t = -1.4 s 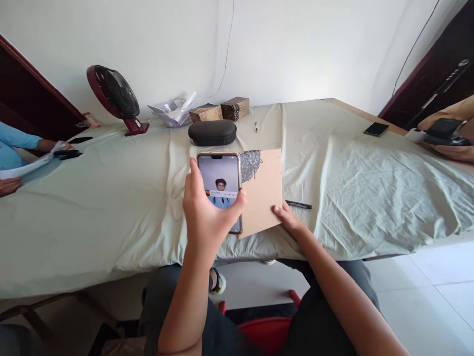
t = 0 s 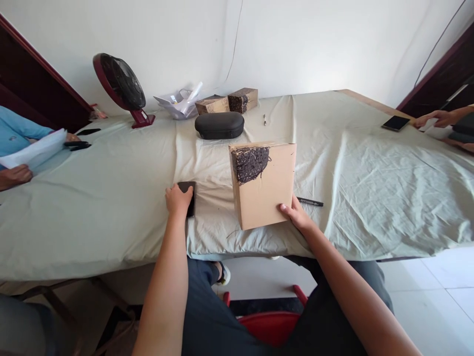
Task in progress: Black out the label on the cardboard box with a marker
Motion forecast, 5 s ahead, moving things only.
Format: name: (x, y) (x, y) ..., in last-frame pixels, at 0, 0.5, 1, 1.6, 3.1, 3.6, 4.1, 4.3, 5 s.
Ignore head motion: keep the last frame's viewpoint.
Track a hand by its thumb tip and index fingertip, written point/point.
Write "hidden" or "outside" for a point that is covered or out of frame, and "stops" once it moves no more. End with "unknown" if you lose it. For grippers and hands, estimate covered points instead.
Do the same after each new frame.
cardboard box with blacked-out corner: (264, 185) (257, 187) (257, 184) (257, 183) (263, 188) (262, 196) (269, 182) (263, 192) (264, 182)
left hand: (192, 188)/(177, 187) (196, 185)/(185, 176) (189, 190)/(176, 189) (192, 191)/(172, 184) unknown
right hand: (279, 204)/(273, 181) (278, 206)/(273, 180) (278, 206)/(275, 179) (278, 205)/(275, 178) (286, 224)/(310, 161) (326, 189)/(296, 165) (306, 189)/(297, 165) (299, 201)/(297, 164) (298, 202)/(290, 171)

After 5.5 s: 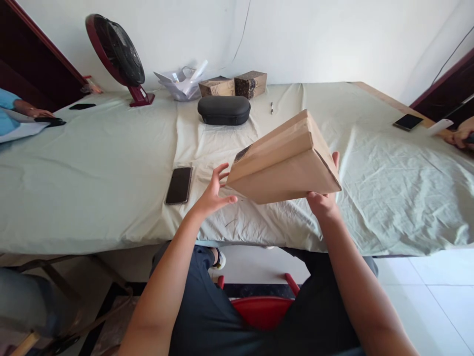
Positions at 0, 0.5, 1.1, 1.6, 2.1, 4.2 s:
cardboard box with blacked-out corner: (285, 162) (249, 191) (252, 183) (248, 184) (238, 184) hidden
black marker pen: (310, 195) (310, 195) (310, 195) (310, 195) (310, 195) (243, 199)
left hand: (239, 202)/(229, 164) (214, 166)/(229, 167) (230, 205)/(207, 154) (238, 208)/(220, 177) (226, 203)/(208, 172) unknown
right hand: (307, 193)/(331, 151) (265, 224)/(287, 199) (272, 205)/(270, 174) (267, 214)/(262, 182) (278, 195)/(271, 179) (222, 181)/(224, 180)

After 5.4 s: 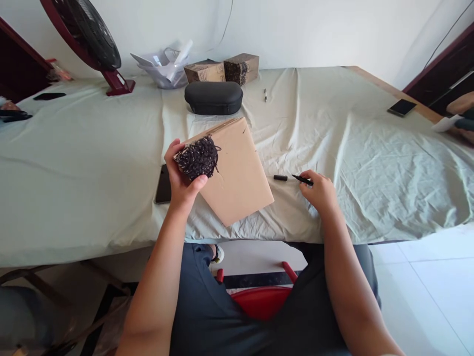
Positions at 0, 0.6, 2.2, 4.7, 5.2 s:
cardboard box with blacked-out corner: (228, 170) (230, 172) (247, 161) (246, 171) (255, 169)
black marker pen: (304, 180) (290, 177) (302, 187) stops
left hand: (208, 184)/(181, 147) (212, 185)/(187, 148) (220, 176)/(197, 161) (214, 176)/(222, 160) (247, 205)/(229, 159)
right hand: (303, 184)/(299, 177) (295, 181)/(287, 175) (272, 191)/(278, 159) (257, 193)/(279, 164) (245, 204)/(287, 157)

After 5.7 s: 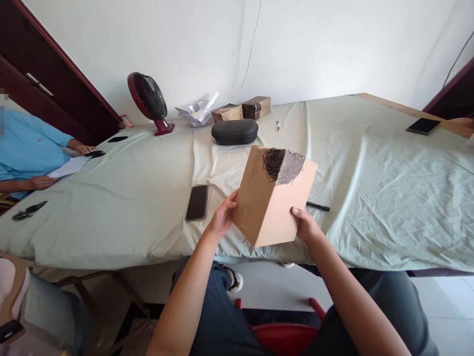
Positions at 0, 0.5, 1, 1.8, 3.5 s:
cardboard box with blacked-out corner: (274, 196) (271, 192) (269, 191) (268, 190) (264, 185)
smartphone in a clear case: (197, 202) (197, 202) (198, 198) (191, 177) (209, 192)
right hand: (288, 207)/(274, 196) (273, 218)/(281, 186) (270, 220)/(288, 181) (274, 212)/(287, 180) (275, 210)/(290, 177)

